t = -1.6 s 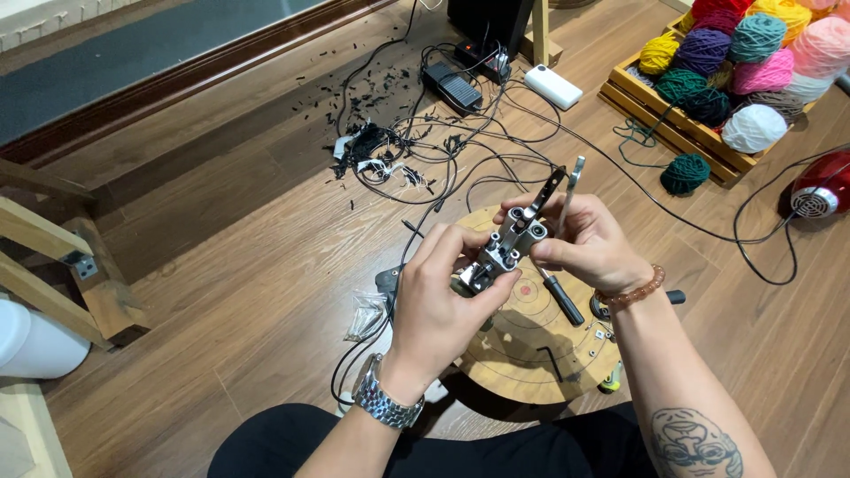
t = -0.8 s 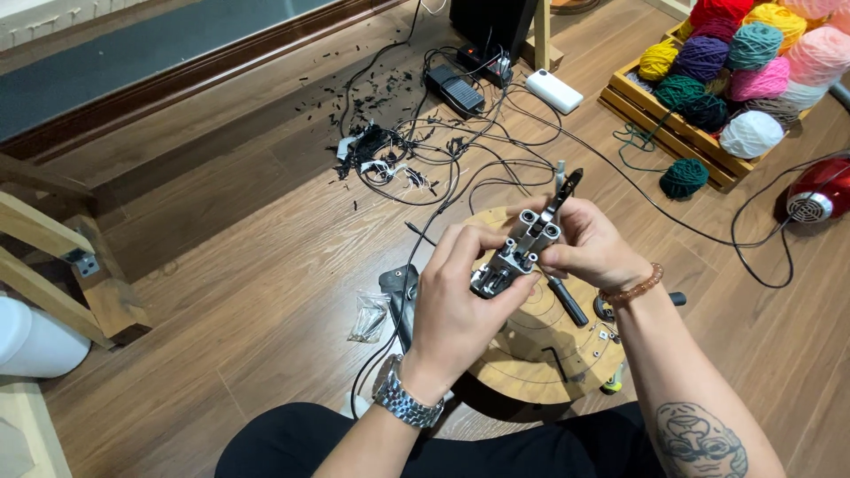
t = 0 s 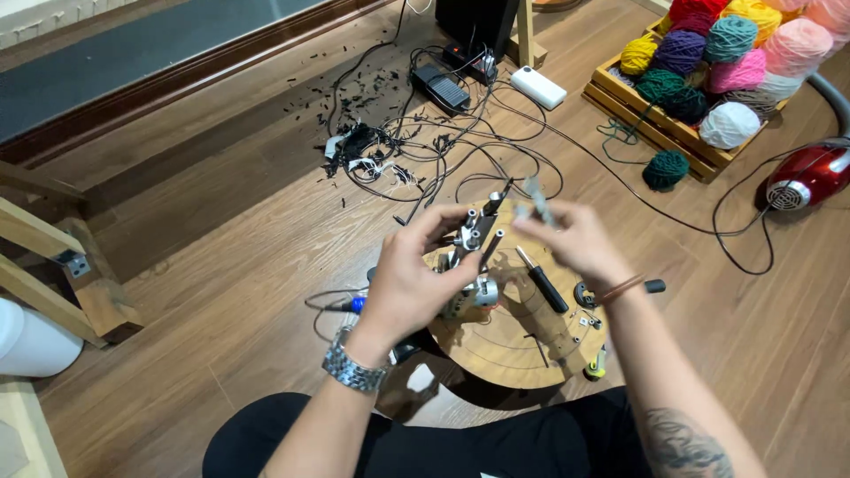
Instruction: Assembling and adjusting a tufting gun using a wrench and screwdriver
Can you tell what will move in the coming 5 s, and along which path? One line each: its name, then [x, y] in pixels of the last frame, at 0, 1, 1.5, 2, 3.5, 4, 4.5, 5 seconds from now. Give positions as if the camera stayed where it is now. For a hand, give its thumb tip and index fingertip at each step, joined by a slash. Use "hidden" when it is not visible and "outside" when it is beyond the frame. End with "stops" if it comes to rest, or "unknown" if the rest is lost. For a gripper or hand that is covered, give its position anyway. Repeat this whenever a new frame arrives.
tufting gun body with blue handle: [460, 276] [453, 283] [449, 286] [451, 282] [450, 294] stops
silver open-end wrench: [541, 204] [522, 279] [503, 316] stops
metal scissor blade slider assembly: [485, 219] [475, 224] [474, 223] [474, 228] [562, 341] [547, 348] [524, 348] [518, 349]
left hand: [482, 262]/[478, 216] [458, 284]/[458, 228] [450, 313]/[451, 246] [442, 302]/[451, 248] [557, 353]/[563, 321] [542, 353]/[556, 334] [527, 361]/[525, 333] [519, 363]/[520, 337]
right hand: [507, 221]/[522, 230] [518, 292]/[521, 272] [500, 324]/[498, 306] [461, 278]/[466, 225] [551, 390]/[579, 356] [563, 353]/[561, 330] [538, 342]/[532, 330] [529, 347]/[527, 337]

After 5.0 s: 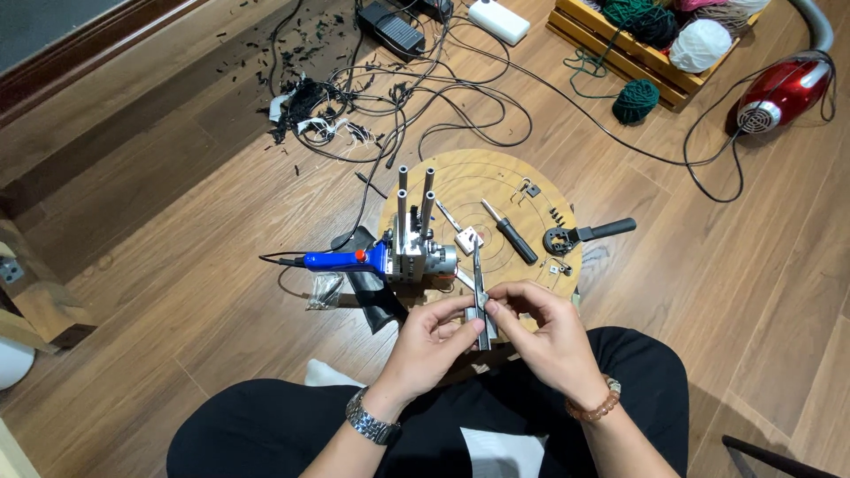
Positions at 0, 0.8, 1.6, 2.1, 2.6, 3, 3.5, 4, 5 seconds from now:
left hand: [481, 324]/[483, 297] [484, 330]/[488, 301] [492, 345]/[490, 292] [492, 344]/[492, 290] [495, 345]/[483, 290] [492, 343]/[475, 281] [494, 344]/[480, 282] [490, 343]/[482, 286] [493, 338]/[482, 291]
right hand: [490, 308]/[487, 297] [479, 315]/[485, 266] [484, 320]/[489, 260] [488, 319]/[491, 258] [485, 322]/[498, 257] [487, 318]/[489, 296] [489, 320]/[489, 295] [490, 320]/[490, 297] [485, 318]/[483, 311]

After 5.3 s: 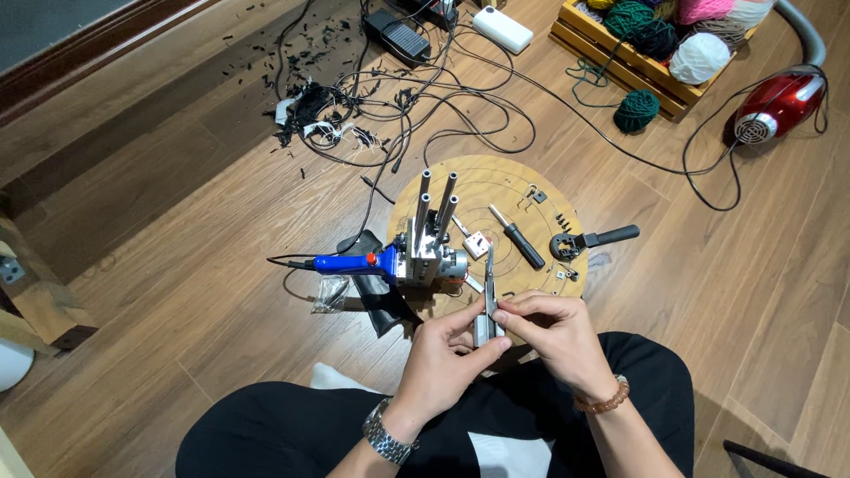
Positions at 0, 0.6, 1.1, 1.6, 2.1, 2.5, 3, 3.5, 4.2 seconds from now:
left hand: [507, 342]/[495, 296] [505, 346]/[493, 297] [502, 347]/[494, 297] [501, 351]/[503, 301] [501, 349]/[504, 304] [499, 347]/[506, 301] [500, 347]/[498, 301] [498, 343]/[494, 297] [482, 338]/[487, 287]
right hand: [498, 322]/[495, 313] [496, 328]/[497, 313] [495, 327]/[501, 271] [500, 329]/[504, 263] [498, 332]/[497, 263] [495, 330]/[492, 262] [493, 331]/[498, 257] [489, 327]/[499, 253] [496, 331]/[505, 270]

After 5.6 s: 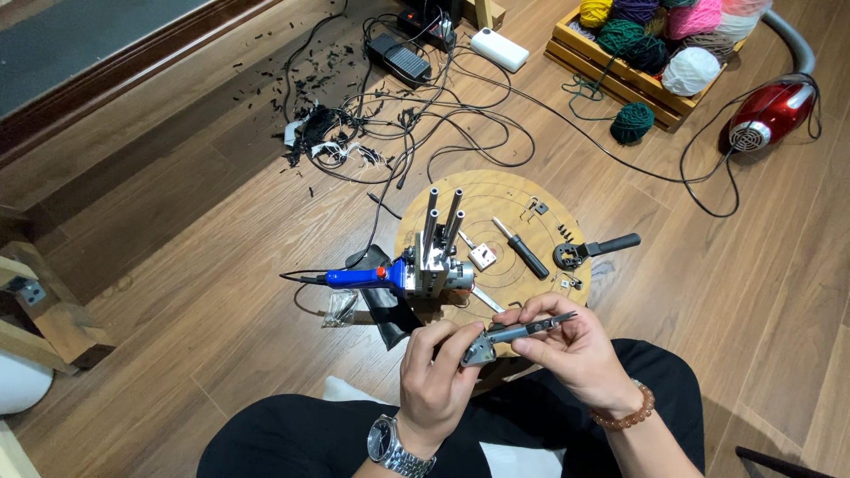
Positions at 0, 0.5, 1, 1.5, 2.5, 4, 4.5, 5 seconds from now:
metal scissor blade slider assembly: [499, 336] [499, 336] [498, 335] [499, 336] [494, 336] [469, 341] [461, 331] [457, 331]
left hand: [485, 338]/[476, 323] [485, 340]/[476, 322] [485, 337]/[474, 322] [490, 340]/[476, 327] [506, 348]/[503, 329] [471, 347]/[474, 327] [462, 335]/[460, 319] [456, 336]/[452, 315]
right hand: [517, 345]/[523, 322] [517, 343]/[524, 323] [515, 342]/[522, 322] [516, 342]/[522, 320] [518, 327]/[512, 307] [543, 295]/[539, 294] [597, 259]/[592, 253] [529, 264]/[531, 254]

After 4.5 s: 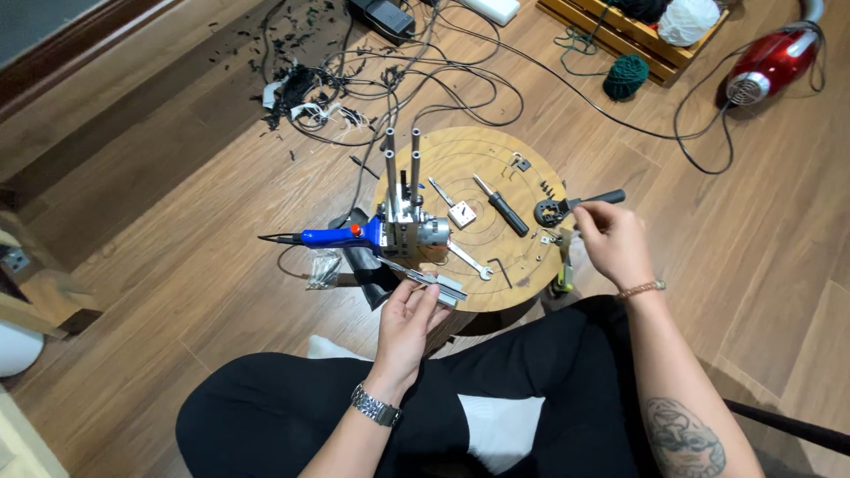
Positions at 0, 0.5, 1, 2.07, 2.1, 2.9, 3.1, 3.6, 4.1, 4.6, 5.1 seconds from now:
metal scissor blade slider assembly: [436, 284] [430, 283] [434, 284] [459, 302] [461, 304] [459, 313] [461, 314] [459, 316] [457, 319] [452, 313] [451, 314]
black-handled screwdriver: [503, 210] [500, 203] [507, 274] [512, 280] [510, 281] [486, 296] [489, 299] [492, 298] [502, 292] stops
left hand: [436, 287]/[435, 273] [429, 287]/[426, 268] [434, 291]/[435, 269] [452, 306]/[451, 274] [454, 307]/[451, 274] [475, 334]/[461, 274] [475, 340]/[462, 279] [471, 335]/[477, 285] [462, 329]/[464, 272] [458, 314]/[461, 273] [459, 316]/[456, 274]
right hand: [577, 212]/[572, 206] [509, 219]/[512, 210] [518, 283]/[507, 274] [490, 297]/[488, 286] [480, 302]/[482, 286] [460, 317]/[454, 302] [460, 315]/[456, 307] [461, 317]/[461, 312] [467, 319]/[463, 298] [468, 310]/[462, 302] [463, 311]/[458, 307]

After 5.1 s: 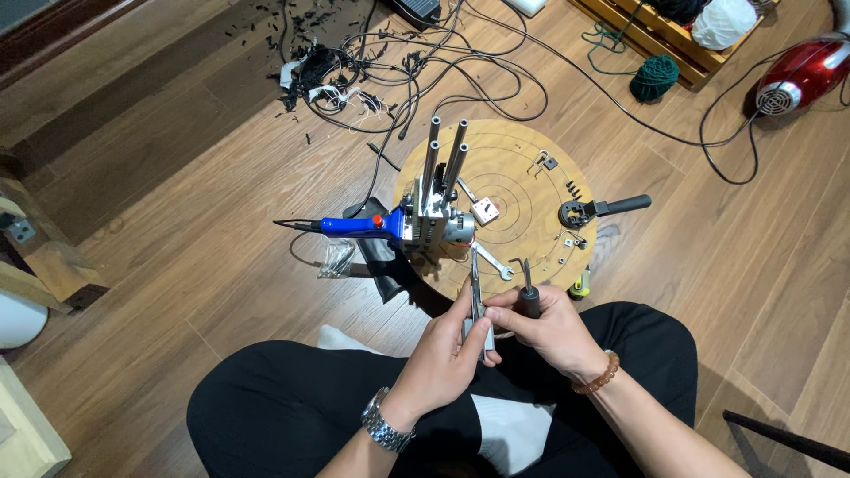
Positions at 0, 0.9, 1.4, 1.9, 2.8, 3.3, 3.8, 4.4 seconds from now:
metal scissor blade slider assembly: [478, 316] [485, 320] [477, 315] [483, 323] [517, 377] [516, 374] [445, 308] [437, 307]
black-handled screwdriver: [530, 299] [541, 301] [547, 300] [556, 286] [590, 272] [599, 282] [542, 342] [539, 354]
left hand: [491, 319]/[486, 274] [497, 326]/[494, 274] [477, 309]/[486, 267] [484, 319]/[492, 275] [525, 384]/[548, 328] [523, 386]/[541, 335] [439, 322]/[437, 270] [442, 325]/[438, 280]
right hand: [489, 313]/[484, 308] [498, 320]/[492, 311] [514, 308]/[510, 298] [519, 290]/[514, 284] [545, 306]/[542, 285] [555, 286]/[548, 304] [541, 361]/[519, 320] [531, 375]/[514, 328]

